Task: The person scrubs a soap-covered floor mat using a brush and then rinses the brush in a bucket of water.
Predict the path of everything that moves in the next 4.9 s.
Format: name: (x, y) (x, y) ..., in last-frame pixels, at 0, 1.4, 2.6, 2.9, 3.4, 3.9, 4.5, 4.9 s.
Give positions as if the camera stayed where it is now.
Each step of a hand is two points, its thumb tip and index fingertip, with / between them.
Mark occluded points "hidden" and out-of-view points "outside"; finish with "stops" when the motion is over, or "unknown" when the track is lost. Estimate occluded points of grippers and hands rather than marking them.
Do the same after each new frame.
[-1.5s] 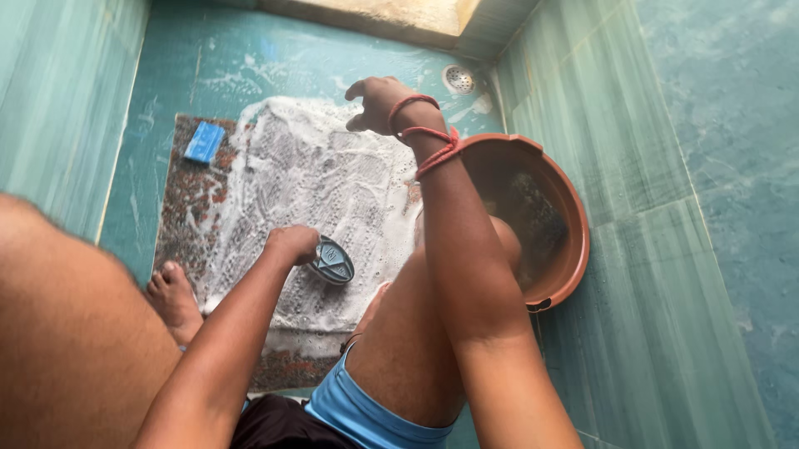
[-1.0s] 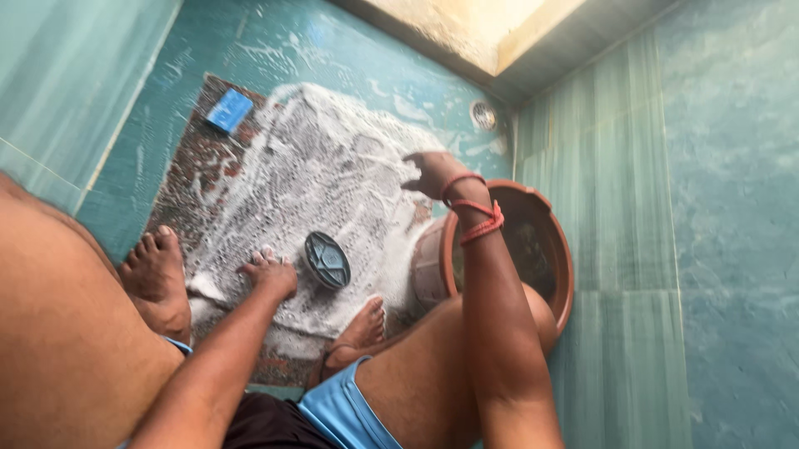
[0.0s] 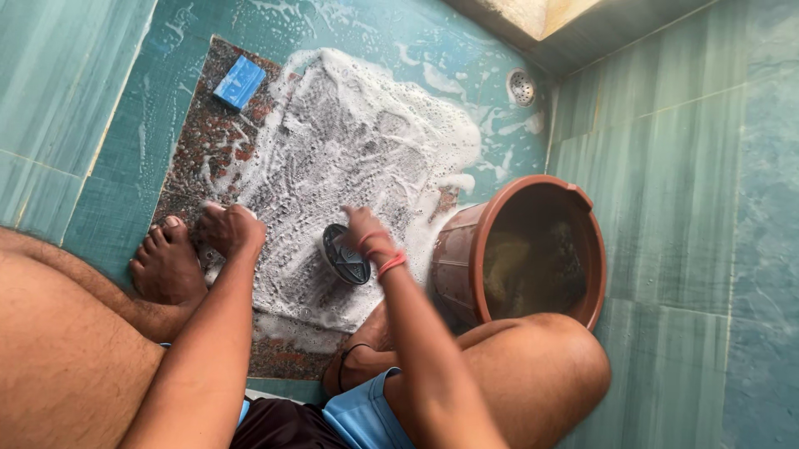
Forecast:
dark oval scrub brush: (346, 254) (330, 136) (412, 144) (337, 117) (418, 116) (401, 94) (391, 84) (284, 106)
soapy grey floor mat: (340, 193) (322, 219) stops
left hand: (252, 223)/(235, 213) (270, 222)/(257, 179) (271, 231)/(258, 183) (274, 234)/(256, 185) (282, 239)/(257, 182) (271, 233)/(258, 184) (270, 234)/(256, 183) (277, 238)/(253, 180)
right hand: (338, 244)/(344, 210) (322, 143)/(315, 122) (399, 149)/(413, 132) (323, 136)/(331, 106) (405, 120)/(422, 101) (387, 107)/(402, 89) (373, 99)/(388, 77) (280, 132)/(283, 100)

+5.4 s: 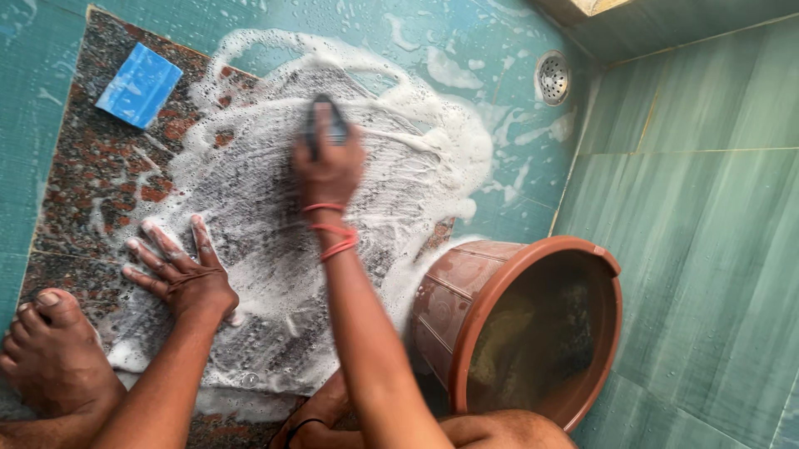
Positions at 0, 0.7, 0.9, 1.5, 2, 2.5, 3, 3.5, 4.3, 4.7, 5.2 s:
dark oval scrub brush: (325, 125) (299, 169) (278, 205) (243, 231) (352, 208) (459, 218) (375, 251) (224, 266) (357, 233) (261, 234) (417, 234)
left hand: (219, 286)/(190, 217) (243, 295)/(213, 231) (242, 303)/(210, 237) (244, 300)/(210, 231) (242, 300)/(214, 231) (240, 295)/(215, 231) (245, 315)/(203, 230) (231, 283)/(182, 249) (254, 318)/(167, 254) (241, 313)/(167, 249) (235, 308)/(178, 250)
right hand: (302, 136)/(321, 108) (282, 190)/(291, 157) (266, 227)/(265, 192) (234, 255)/(230, 223) (328, 218)/(350, 190) (439, 223)/(467, 206) (352, 254)/(379, 229) (227, 287)/(215, 259) (341, 244)/(356, 214) (257, 252)/(255, 222) (395, 237)/(424, 214)

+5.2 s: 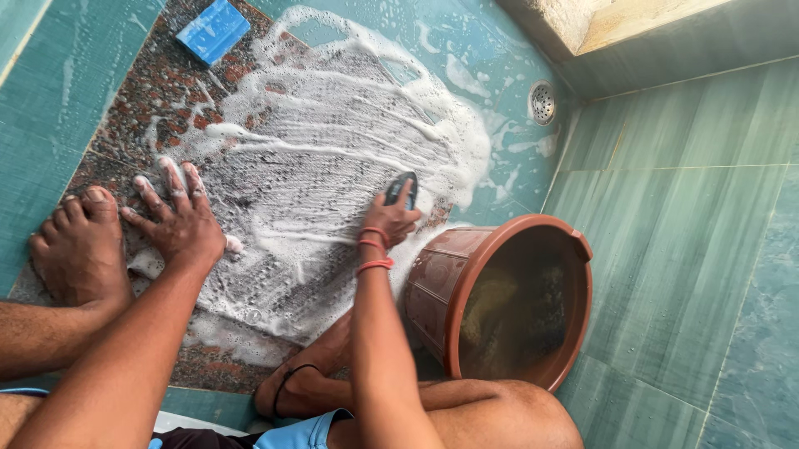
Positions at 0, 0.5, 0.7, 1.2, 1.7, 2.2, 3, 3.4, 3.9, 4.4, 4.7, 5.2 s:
dark oval scrub brush: (401, 193) (410, 224) (354, 198) (396, 231) (341, 214) (342, 197) (313, 193) (296, 189) (351, 195) (348, 198) (356, 206) (394, 255)
left hand: (226, 231)/(186, 162) (235, 234)/(184, 156) (228, 226)/(180, 150) (238, 235)/(186, 152) (220, 212)/(190, 142) (231, 186)/(272, 141) (247, 199)/(254, 181) (239, 197)/(249, 179) (277, 201)/(260, 154) (288, 203)/(265, 153) (271, 202)/(268, 157) (256, 198)/(266, 169)
right hand: (381, 193)/(409, 176) (390, 226)/(421, 214) (331, 213)/(359, 186) (376, 235)/(407, 220) (317, 222)/(352, 198) (318, 206)/(352, 179) (285, 215)/(319, 177) (271, 212)/(306, 177) (323, 199)/(366, 183) (320, 205)/(360, 181) (330, 214)/(371, 192) (369, 210)/(412, 208)

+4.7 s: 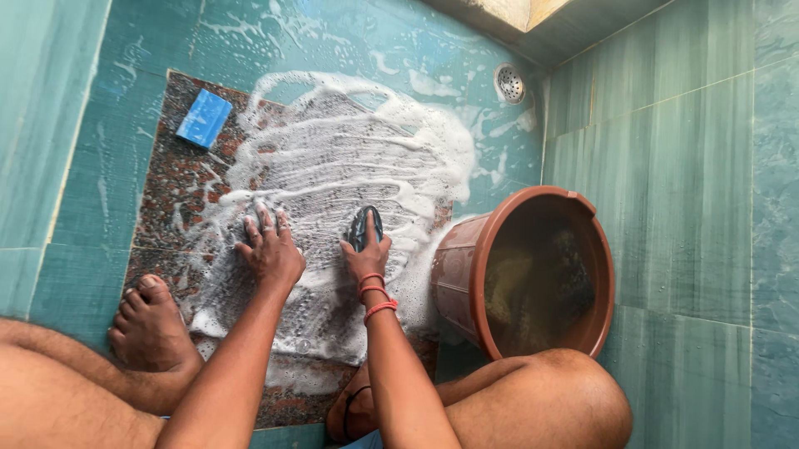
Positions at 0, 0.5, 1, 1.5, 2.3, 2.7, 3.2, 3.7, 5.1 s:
dark oval scrub brush: (366, 229) (415, 262) (415, 262) (415, 262) (415, 262) (415, 262) (415, 262) (413, 230) (395, 168)
soapy grey floor mat: (325, 224) (325, 224) (325, 224) (325, 220) (317, 190) (324, 155) (332, 158) stops
left hand: (291, 250)/(277, 213) (278, 251)/(279, 224) (288, 158)/(275, 143) (318, 103)/(306, 88) (269, 41)/(262, 40) outside (278, 194)/(273, 166) (258, 225)/(262, 212) (224, 239)/(218, 206)
right hand: (344, 244)/(374, 213) (376, 229)/(413, 214) (366, 205)/(409, 200) (354, 206)/(401, 202) (324, 185)/(362, 167) (328, 147)/(365, 130) (368, 195)/(388, 183) (396, 244)/(430, 226) (376, 172)/(398, 150)

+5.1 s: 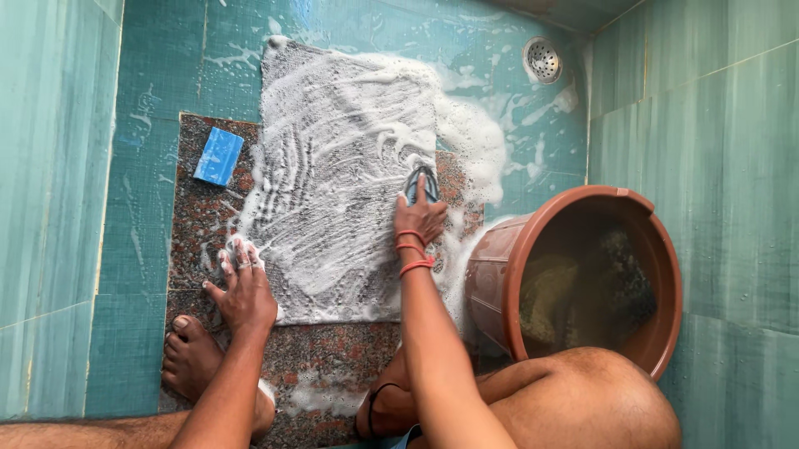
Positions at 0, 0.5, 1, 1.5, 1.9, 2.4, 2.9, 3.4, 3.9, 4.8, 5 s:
dark oval scrub brush: (421, 188) (394, 187) (328, 189) (272, 213) (431, 186) (444, 194) (386, 212) (287, 257) (319, 255) (386, 230) (435, 225)
left hand: (259, 283)/(251, 252) (255, 282)/(248, 242) (255, 285)/(249, 246) (257, 282)/(249, 242) (256, 282)/(248, 241) (256, 283)/(249, 245) (256, 275)/(250, 245) (273, 291)/(261, 265) (281, 309)/(271, 307) (286, 326)/(282, 323) (289, 337)/(280, 334)
right hand: (400, 198)/(420, 173) (379, 198)/(397, 169) (323, 209)/(325, 178) (280, 234)/(267, 204) (416, 192)/(439, 168) (425, 203)/(449, 182) (373, 231)/(385, 201) (295, 293)/(294, 256) (316, 293)/(315, 262) (377, 253)/(394, 222) (421, 239)/(449, 220)

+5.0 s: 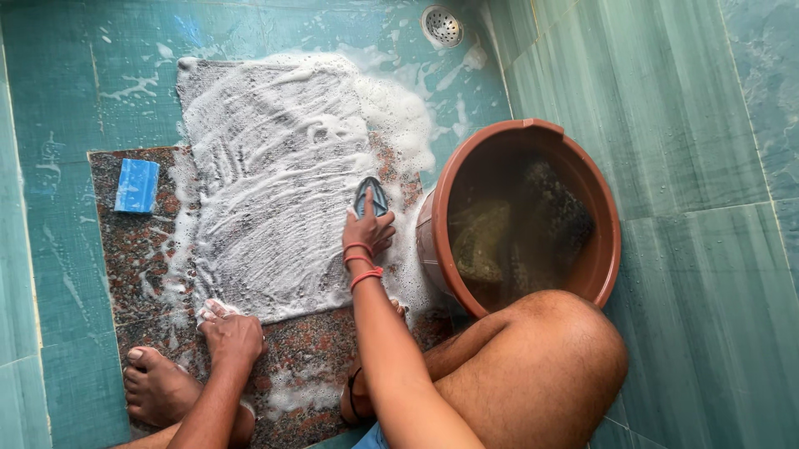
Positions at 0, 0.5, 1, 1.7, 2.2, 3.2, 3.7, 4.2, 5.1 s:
dark oval scrub brush: (371, 201) (339, 202) (319, 196) (261, 257) (268, 270) (180, 251) (237, 240) (275, 251) (171, 256)
left hand: (251, 343)/(242, 343) (247, 342)/(238, 341) (250, 345)/(241, 344) (251, 326)/(244, 323) (239, 288)/(228, 241) (208, 262)/(143, 260) (256, 255)/(212, 236) (294, 265)/(247, 248) (207, 257)/(142, 262)
right hand: (351, 213)/(371, 188) (327, 226)/(332, 193) (311, 220)/(312, 186) (260, 293)/(250, 251) (346, 172)/(333, 131) (326, 292)/(319, 247) (327, 293)/(317, 248) (334, 290)/(316, 247) (323, 297)/(319, 246)

